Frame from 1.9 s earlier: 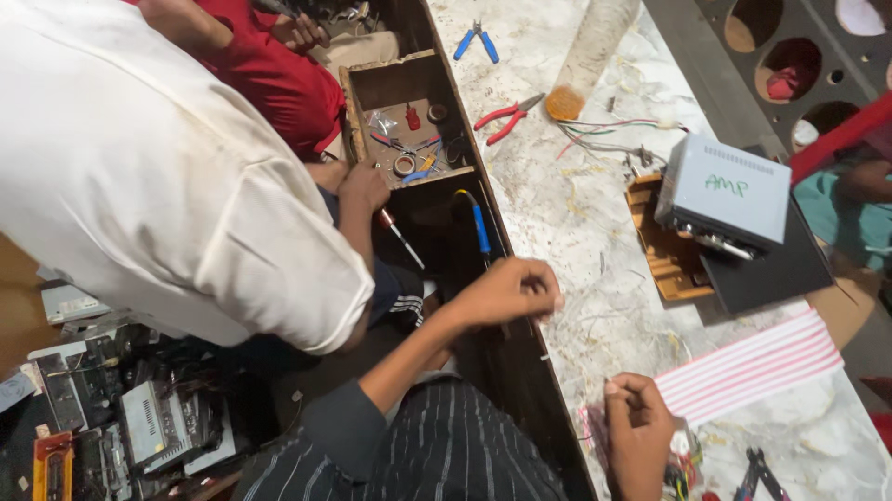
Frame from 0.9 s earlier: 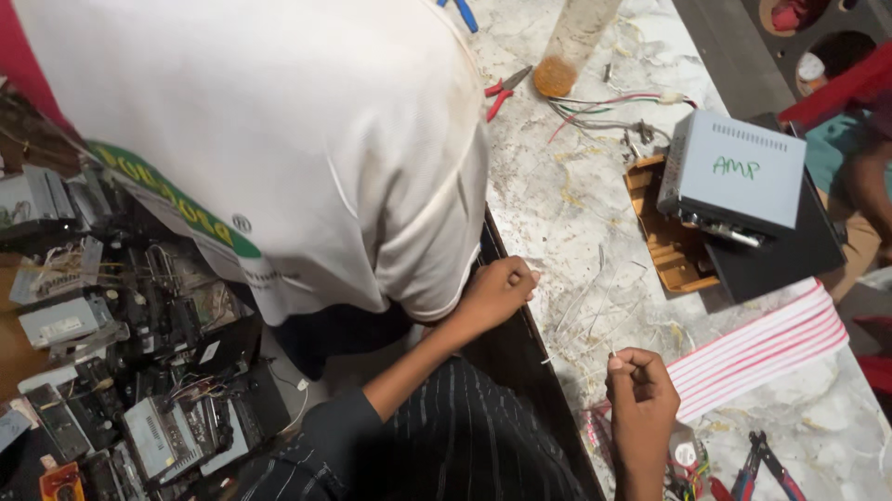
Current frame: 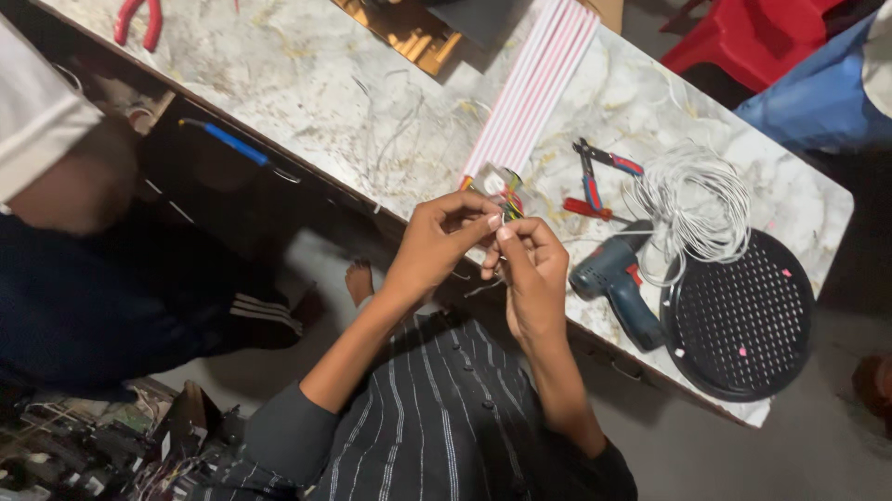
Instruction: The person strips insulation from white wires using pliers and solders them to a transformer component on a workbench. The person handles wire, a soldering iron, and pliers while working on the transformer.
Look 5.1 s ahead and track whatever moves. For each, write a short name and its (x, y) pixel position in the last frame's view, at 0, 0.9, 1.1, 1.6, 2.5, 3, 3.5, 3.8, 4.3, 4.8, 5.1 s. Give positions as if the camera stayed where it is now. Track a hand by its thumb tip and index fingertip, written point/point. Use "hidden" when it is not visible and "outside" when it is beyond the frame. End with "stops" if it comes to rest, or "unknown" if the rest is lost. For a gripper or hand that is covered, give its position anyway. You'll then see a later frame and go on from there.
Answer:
round flux tin: hidden hidden hidden (240, 68) (334, 105) (339, 116) (321, 111) (272, 142) (281, 164) (295, 157) (302, 131)
short white wire: (500, 230) (424, 242) (447, 253) (456, 192) (396, 158) (376, 129) (394, 113) (438, 97) hidden hidden hidden
left hand: (492, 223)/(496, 212) (375, 220)/(384, 223) (264, 195)/(275, 195) (272, 162)/(222, 160) (338, 153)/(298, 61) (340, 168)/(311, 65) (322, 161)/(288, 63) (286, 172)/(228, 97) (298, 197)/(241, 127) (311, 191)/(252, 116) (317, 168)/(256, 84)
right hand: (503, 231)/(498, 236) (435, 244)/(434, 248) (445, 234)/(443, 234) (458, 194)/(460, 197) (405, 164)/(409, 159) (380, 130)/(387, 121) (400, 118)/(409, 113) (441, 110)/(445, 107) (432, 115)/(449, 110) (424, 83)/(428, 83) (417, 61)/(418, 60)

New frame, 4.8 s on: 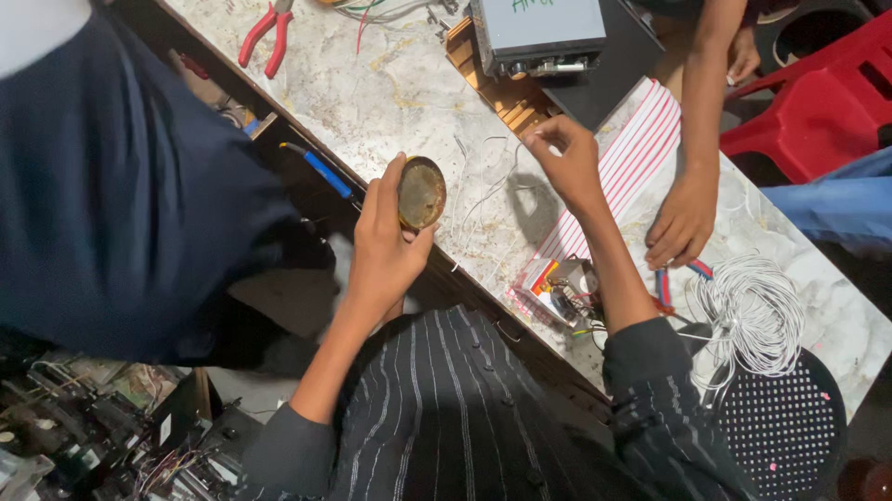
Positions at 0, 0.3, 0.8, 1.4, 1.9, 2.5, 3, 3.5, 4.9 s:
round flux tin: (421, 193) (441, 176) (463, 174) (427, 179) (399, 183) (422, 189) (453, 185) (468, 188) (396, 170)
short white wire: (524, 139) (547, 136) (470, 190) (487, 188) hidden hidden hidden hidden hidden
short white wire: hidden hidden hidden hidden hidden (532, 180) (484, 207) (478, 203) hidden
left hand: (427, 226)/(401, 155) (444, 209)/(426, 135) (432, 225)/(456, 159) (444, 227)/(467, 157) (407, 215)/(376, 145) (430, 220)/(399, 147) (444, 224)/(440, 143) (453, 225)/(455, 154) (400, 201)/(372, 127)
right hand: (530, 140)/(533, 140) (553, 133)/(553, 131) (474, 192)/(487, 191) (501, 190)/(510, 183) (549, 195)/(558, 187) (538, 192)/(540, 186) (496, 214)/(490, 199) (492, 206)/(492, 193) (510, 168)/(511, 163)

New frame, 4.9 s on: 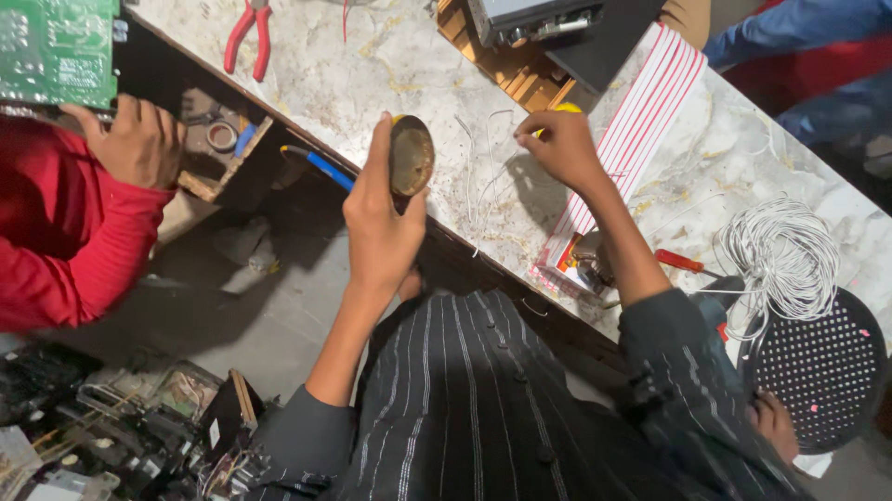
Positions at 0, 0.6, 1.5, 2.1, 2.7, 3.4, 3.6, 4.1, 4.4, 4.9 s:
round flux tin: (410, 156) (507, 139) (554, 143) (398, 149) (418, 149) (521, 148) (535, 148) (550, 147) (546, 145) (406, 126)
short white wire: (517, 136) (582, 160) (561, 157) hidden hidden hidden hidden hidden hidden hidden
short white wire: hidden hidden hidden hidden (556, 107) (528, 167) (526, 164) (530, 179) hidden hidden
left hand: (418, 186)/(382, 115) (501, 180)/(492, 85) (511, 188)/(545, 115) (403, 181)/(377, 105) (418, 183)/(397, 105) (490, 186)/(522, 119) (492, 189)/(535, 131) (488, 196)/(550, 143) (484, 195)/(546, 138) (399, 167)/(398, 89)
right hand: (520, 139)/(520, 134) (594, 174)/(594, 160) (574, 164)/(576, 156) (589, 148)/(599, 142) (562, 103)/(563, 106) (531, 169)/(535, 183) (533, 168)/(538, 183) (535, 167)/(536, 183) (536, 164)/(536, 180) (562, 164)/(569, 155)

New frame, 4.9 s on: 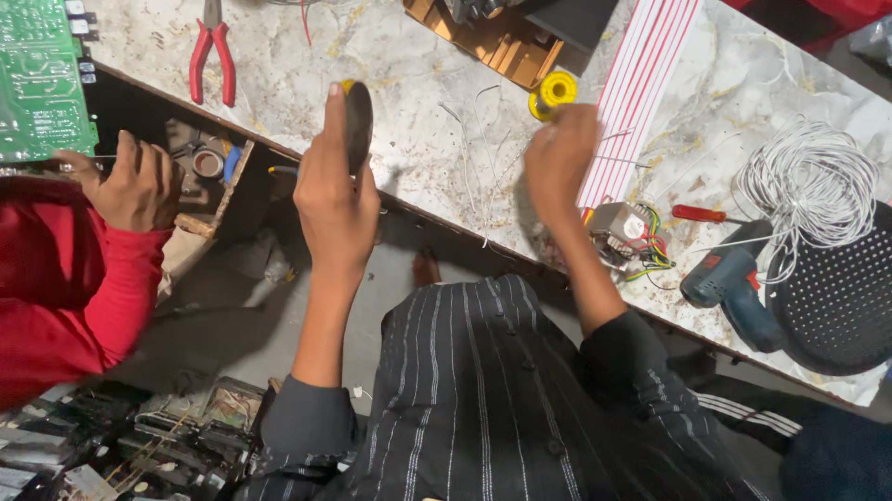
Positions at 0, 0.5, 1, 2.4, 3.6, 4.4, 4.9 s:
round flux tin: (357, 125) (387, 142) (460, 124) (391, 151) (476, 115) (420, 133) (453, 123)
short white wire: hidden (451, 122) (480, 137) (468, 119) hidden hidden hidden
white wire length: hidden hidden hidden hidden (519, 237) (544, 304) hidden
left hand: (363, 168)/(336, 90) (393, 172)/(367, 101) (444, 171)/(456, 94) (399, 183)/(375, 111) (447, 162)/(487, 108) (428, 169)/(412, 101) (442, 141)/(408, 107)
right hand: (545, 132)/(551, 121) (465, 86)/(470, 94) (486, 146)/(489, 151) (468, 110)/(472, 111) (481, 148)/(485, 152) (576, 164)/(583, 148) (527, 258)/(519, 251)

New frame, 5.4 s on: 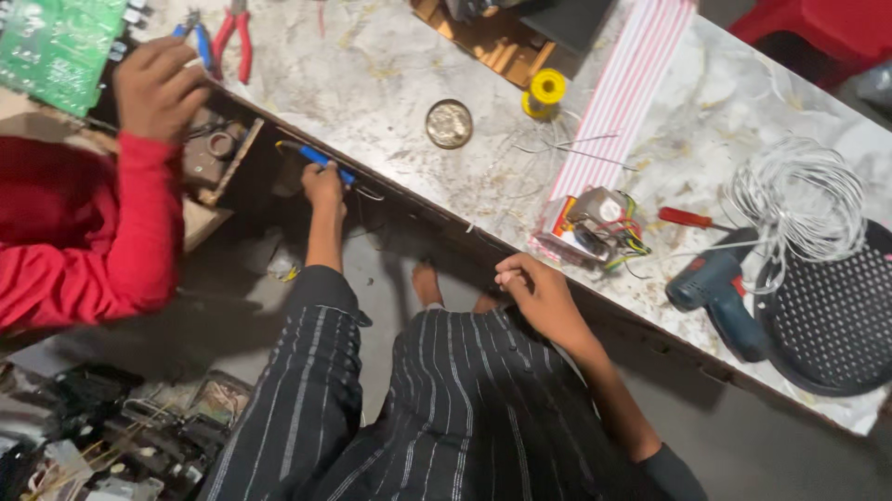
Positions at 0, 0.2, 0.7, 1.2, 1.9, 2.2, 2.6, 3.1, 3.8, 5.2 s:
blue soldering iron: (332, 167) (332, 164) (427, 211) (567, 189) (762, 374) (771, 378) (755, 383) (683, 411) (582, 383) (543, 329)
thin white wire piece: hidden hidden hidden hidden hidden hidden hidden hidden (468, 243) (446, 236)
left hand: (333, 155)/(331, 159) (326, 156)/(321, 164) (412, 231)/(399, 219) (493, 370)/(496, 356) (525, 147)/(519, 137) (527, 133)/(518, 132) (473, 84)/(466, 81) (469, 254)/(481, 242) (461, 248)/(473, 227) (462, 240)/(459, 239)
right hand: (508, 275)/(503, 269) (521, 282)/(516, 276) (437, 252)/(435, 205) (478, 193)/(482, 191) (745, 408)/(738, 380) (745, 394)/(732, 366) (703, 381)/(697, 351) (626, 382)/(620, 361) (558, 336)/(555, 325) (565, 317)/(557, 311)

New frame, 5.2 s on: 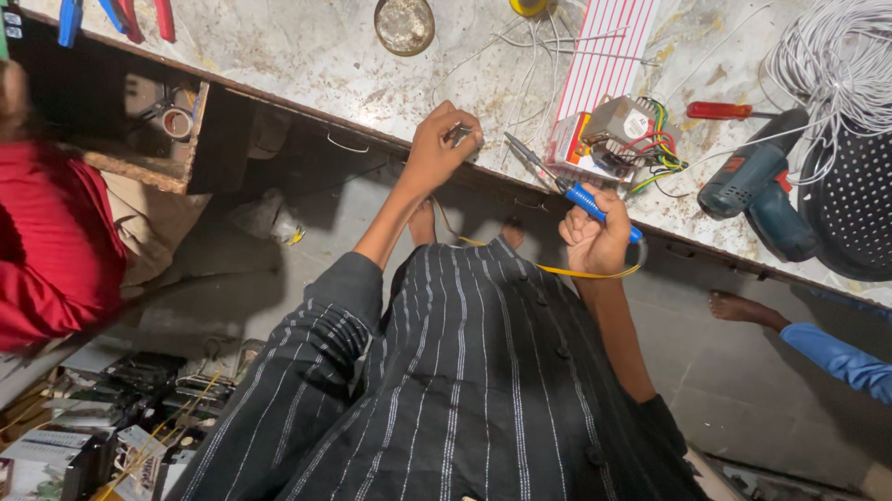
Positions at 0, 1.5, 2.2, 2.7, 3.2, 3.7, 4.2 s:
blue soldering iron: (581, 198) (660, 253) (662, 239) (660, 226) (659, 209) (645, 196) (624, 180)
thin white wire piece: (461, 135) (515, 175) (534, 164) (535, 158) (535, 157) (533, 166) (534, 169)
left hand: (479, 136)/(476, 136) (511, 175)/(509, 177) (529, 168)/(528, 167) (534, 159)/(531, 165) (532, 163)/(528, 164) stops
right hand: (604, 197)/(593, 193) (688, 255)/(673, 255) (683, 241)/(675, 238) (678, 227)/(672, 223) (679, 211)/(671, 205) (650, 196)/(647, 191) (617, 174)/(618, 171)

